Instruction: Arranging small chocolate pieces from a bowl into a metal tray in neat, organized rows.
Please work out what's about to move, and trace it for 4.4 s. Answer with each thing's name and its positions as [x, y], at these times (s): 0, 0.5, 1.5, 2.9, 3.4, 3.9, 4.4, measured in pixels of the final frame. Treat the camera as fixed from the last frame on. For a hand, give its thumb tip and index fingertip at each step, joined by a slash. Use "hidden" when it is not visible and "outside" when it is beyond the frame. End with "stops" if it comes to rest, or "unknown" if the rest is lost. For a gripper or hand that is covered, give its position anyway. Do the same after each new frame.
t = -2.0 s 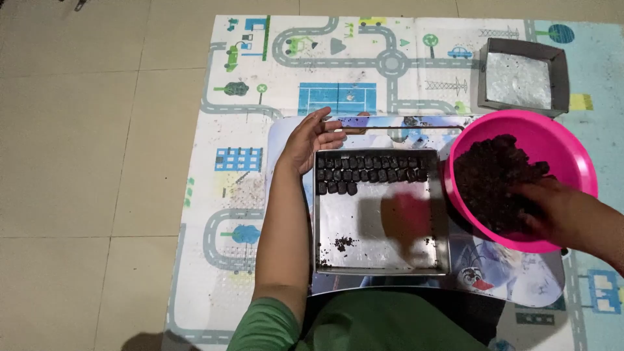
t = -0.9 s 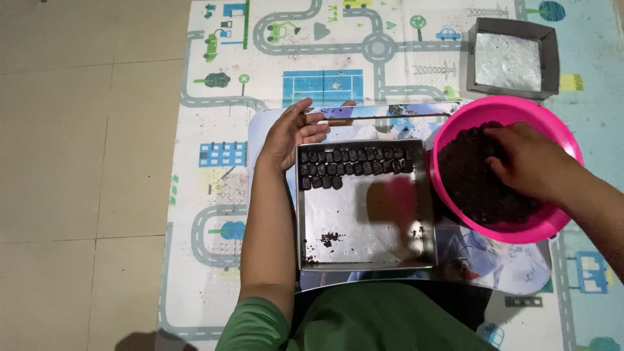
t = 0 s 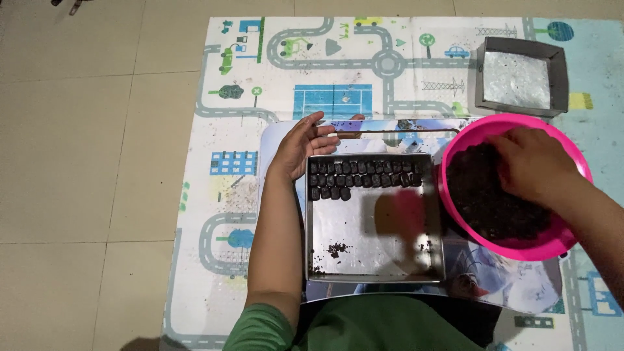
small dark chocolate piece: hidden hidden hidden hidden hidden [521, 164] [575, 181]
right hand: [505, 168]/[490, 140] [519, 178]/[526, 161] [518, 167]/[503, 146] [516, 176]/[505, 157] [513, 177]/[503, 157] [522, 174]/[517, 158] [558, 182]/[570, 172]

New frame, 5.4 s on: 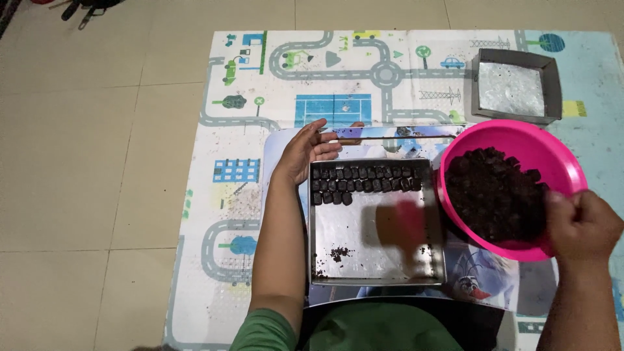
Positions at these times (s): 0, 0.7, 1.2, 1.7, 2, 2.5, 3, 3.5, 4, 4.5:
left hand: [312, 125]/[325, 121] [312, 125]/[325, 121] [311, 127]/[323, 121] [309, 125]/[322, 121] [321, 136]/[328, 139] [327, 132]/[330, 140] [325, 130]/[331, 138] [328, 134]/[331, 144] [327, 134]/[331, 138] [322, 131]/[328, 136]
right hand: [559, 196]/[568, 220] [496, 235]/[516, 264] [509, 237]/[533, 232] [326, 149]/[326, 134] [323, 143]/[324, 128] [327, 146]/[321, 125] [327, 143]/[322, 127] [328, 146]/[325, 134] [325, 147]/[320, 131] [323, 144]/[319, 130]

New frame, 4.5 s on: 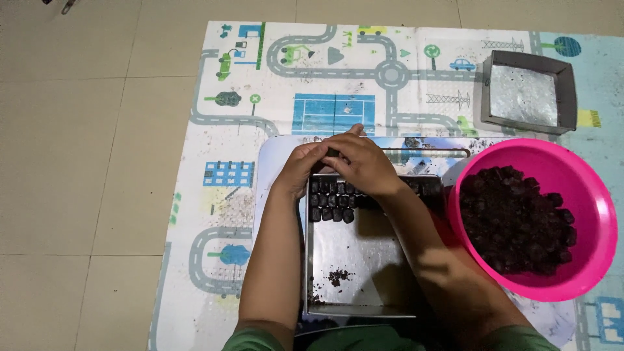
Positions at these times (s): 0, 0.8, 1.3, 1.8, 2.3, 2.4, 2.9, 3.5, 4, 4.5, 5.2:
right hand: [327, 161]/[323, 145] [325, 164]/[319, 144] [329, 160]/[325, 154] [329, 159]/[321, 146] [328, 155]/[323, 139] [329, 155]/[323, 141] [335, 153]/[323, 136] [353, 146]/[354, 161] [345, 145]/[353, 162] [345, 144]/[360, 163] [344, 151]/[340, 148]

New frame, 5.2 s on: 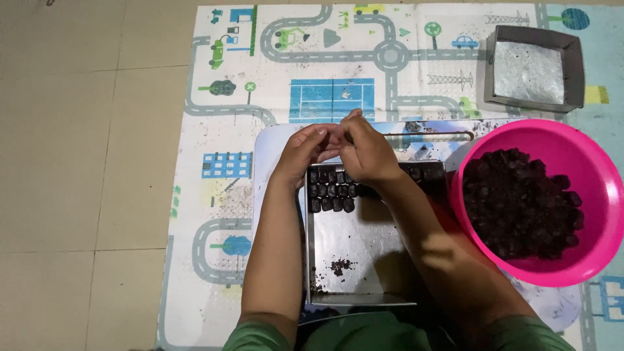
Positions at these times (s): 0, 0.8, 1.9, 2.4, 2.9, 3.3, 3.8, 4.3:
left hand: [325, 128]/[336, 125] [328, 132]/[330, 141] [323, 123]/[330, 135] [320, 128]/[328, 135] [320, 130]/[324, 139] [323, 131]/[327, 139] stops
right hand: [342, 140]/[338, 136] [328, 149]/[328, 134] [327, 147]/[326, 120] [327, 146]/[322, 122] [326, 151]/[320, 124] [329, 148]/[322, 129] [329, 148]/[324, 134] [330, 145]/[324, 129]

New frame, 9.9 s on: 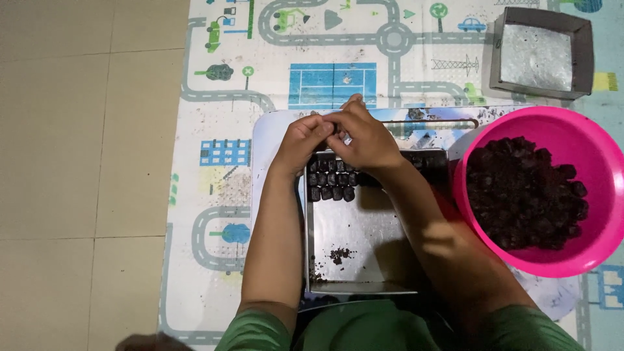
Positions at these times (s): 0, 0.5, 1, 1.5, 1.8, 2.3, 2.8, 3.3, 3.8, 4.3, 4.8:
left hand: [333, 122]/[332, 130] [331, 120]/[329, 129] [331, 121]/[331, 132] [331, 122]/[331, 131] [328, 120]/[331, 127] [327, 118]/[331, 126] [320, 118]/[325, 131] [328, 121]/[327, 131] stops

